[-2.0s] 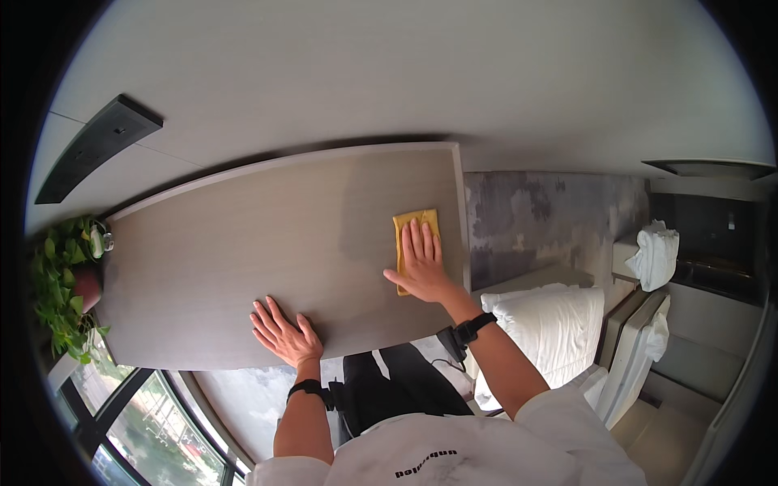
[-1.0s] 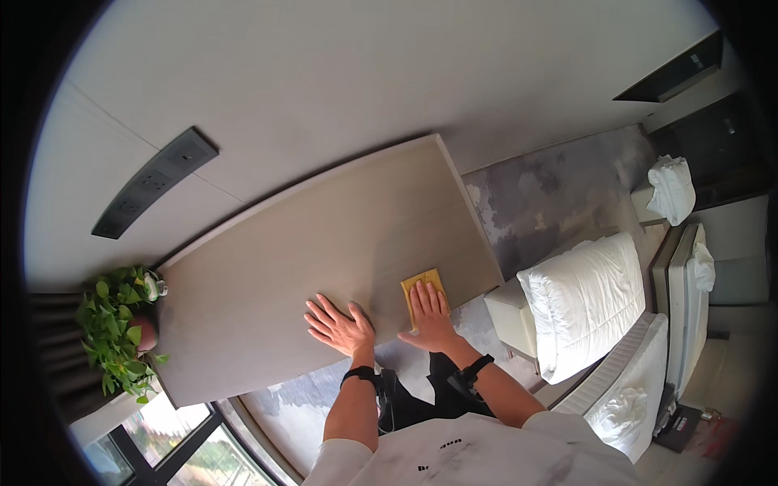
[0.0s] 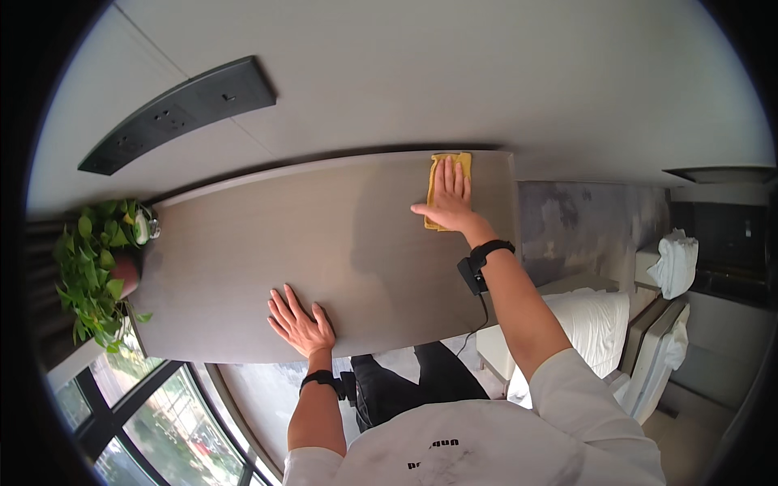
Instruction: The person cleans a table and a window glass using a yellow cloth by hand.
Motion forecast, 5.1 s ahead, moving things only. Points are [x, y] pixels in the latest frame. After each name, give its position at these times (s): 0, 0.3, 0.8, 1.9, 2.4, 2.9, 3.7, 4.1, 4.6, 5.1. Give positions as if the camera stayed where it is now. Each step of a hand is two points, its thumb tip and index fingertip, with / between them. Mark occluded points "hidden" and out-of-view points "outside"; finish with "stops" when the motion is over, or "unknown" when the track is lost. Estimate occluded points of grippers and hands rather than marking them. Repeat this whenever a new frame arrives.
yellow cloth: [449, 190] [451, 186] [429, 310] [430, 194] [433, 189] [427, 303] [422, 273] [419, 258] [421, 207] [416, 187]
right hand: [414, 210]/[442, 164] [416, 206]/[443, 164] [399, 338]/[420, 296] [396, 212]/[422, 167] [396, 206]/[423, 161] [397, 323]/[417, 282] unknown

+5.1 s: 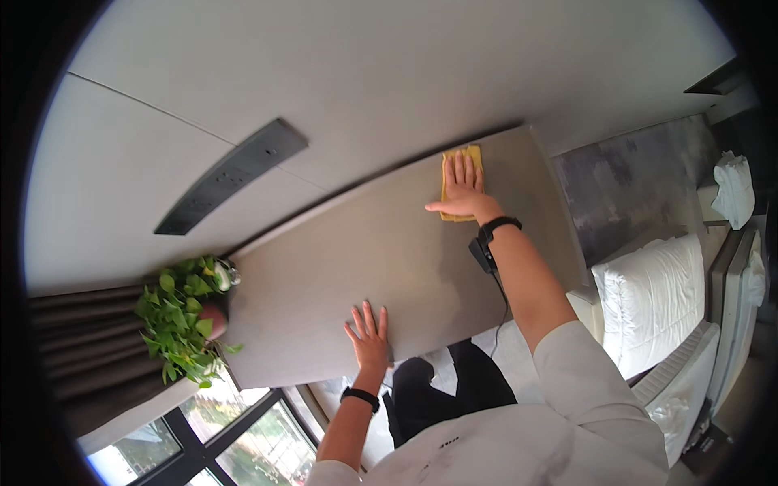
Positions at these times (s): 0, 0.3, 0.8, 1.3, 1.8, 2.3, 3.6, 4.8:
yellow cloth: [462, 183] [464, 211] [466, 307] [468, 279] [453, 204] [452, 195] [441, 267] [440, 307]
left hand: [389, 360]/[382, 308] [394, 359]/[384, 301] [376, 348]/[379, 302] [370, 367]/[357, 307] [354, 346]/[360, 311] [353, 345]/[357, 307] [370, 365]/[326, 318] [366, 365]/[324, 318]
right hand: [431, 206]/[449, 158] [434, 235]/[452, 189] [435, 334]/[456, 293] [437, 302]/[457, 258] [420, 226]/[443, 178] [420, 214]/[441, 170] [407, 291]/[440, 245] [414, 333]/[433, 289]

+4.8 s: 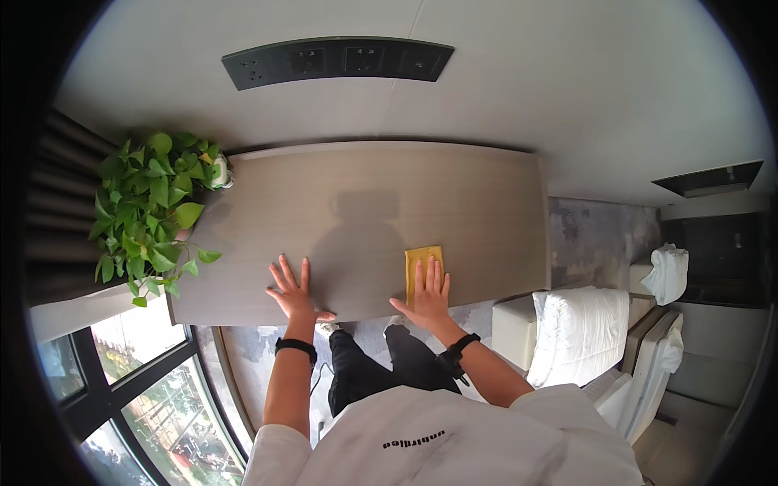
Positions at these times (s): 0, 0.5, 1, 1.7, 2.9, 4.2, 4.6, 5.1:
yellow cloth: [425, 277] [426, 274] [423, 253] [418, 188] [396, 286] [402, 178] [386, 264] [374, 286]
right hand: [393, 297]/[423, 258] [395, 293]/[422, 256] [385, 268]/[416, 230] [378, 200]/[409, 165] [367, 317]/[386, 272] [369, 192]/[393, 153] [359, 276]/[374, 234] [342, 310]/[365, 270]

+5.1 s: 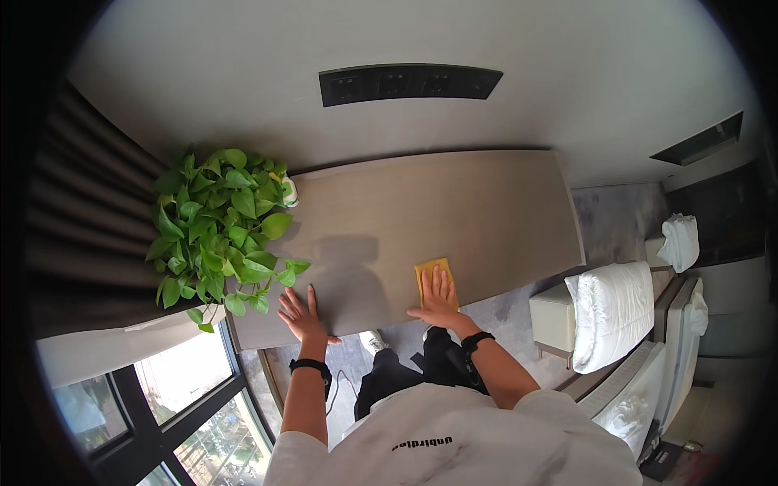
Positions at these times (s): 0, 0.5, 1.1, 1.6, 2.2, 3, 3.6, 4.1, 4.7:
yellow cloth: [435, 286] [432, 245] [428, 205] [428, 194] [421, 293] [403, 235] [396, 192] [391, 288] [388, 283]
left hand: [338, 342]/[309, 285] [337, 348]/[307, 292] [338, 354]/[308, 300] [326, 342]/[308, 296] [319, 325]/[310, 286] [317, 331]/[309, 293] [316, 330]/[314, 292] [331, 337]/[306, 285] [326, 347]/[298, 291]
right hand: [409, 313]/[424, 273] [399, 267]/[422, 229] [393, 224]/[417, 187] [392, 207]/[413, 170] [394, 324]/[407, 281] [364, 251]/[388, 217] [357, 202]/[386, 172] [361, 320]/[370, 278] [355, 312]/[365, 275]

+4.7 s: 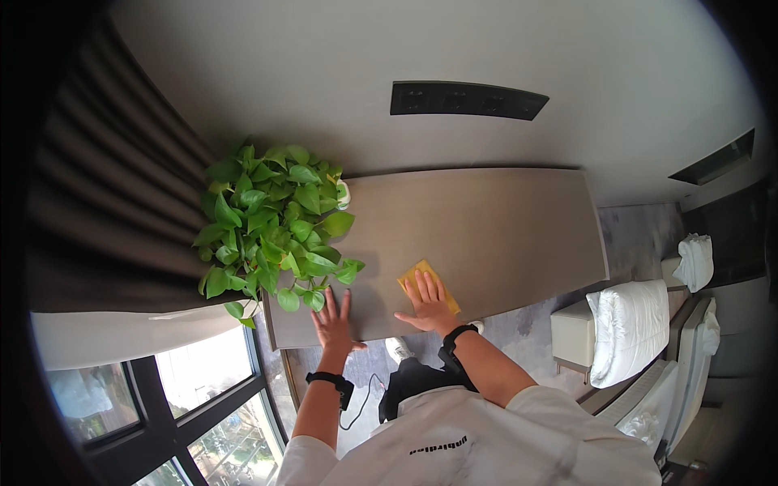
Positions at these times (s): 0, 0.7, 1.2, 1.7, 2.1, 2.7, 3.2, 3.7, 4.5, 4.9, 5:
yellow cloth: [428, 289] [418, 251] [411, 224] [396, 306] [398, 308] [382, 287] [381, 222] [378, 213] [382, 290] [384, 325] [381, 329]
left hand: [362, 349]/[340, 293] [347, 361]/[316, 306] [337, 350]/[312, 311] [345, 354]/[311, 301] [412, 336]/[378, 297] [414, 300]/[387, 269] [405, 232]/[387, 198] [402, 219]/[385, 189] unknown

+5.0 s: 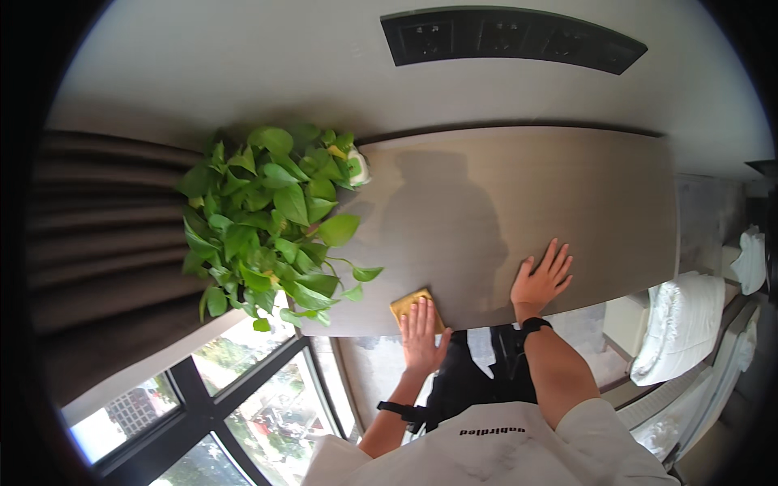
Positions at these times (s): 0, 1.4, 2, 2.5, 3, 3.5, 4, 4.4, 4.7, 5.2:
yellow cloth: [417, 315] [409, 312] [391, 233] [395, 264] [377, 260] [360, 217] [382, 294] [388, 309] [318, 321] [373, 281]
left hand: [449, 328]/[429, 301] [441, 325]/[415, 293] [423, 236]/[394, 200] [424, 278]/[402, 245] [398, 259]/[370, 235] [373, 202]/[348, 186] [413, 305]/[386, 277] [415, 318]/[393, 290] [344, 311]/[328, 297] [394, 289]/[367, 261]

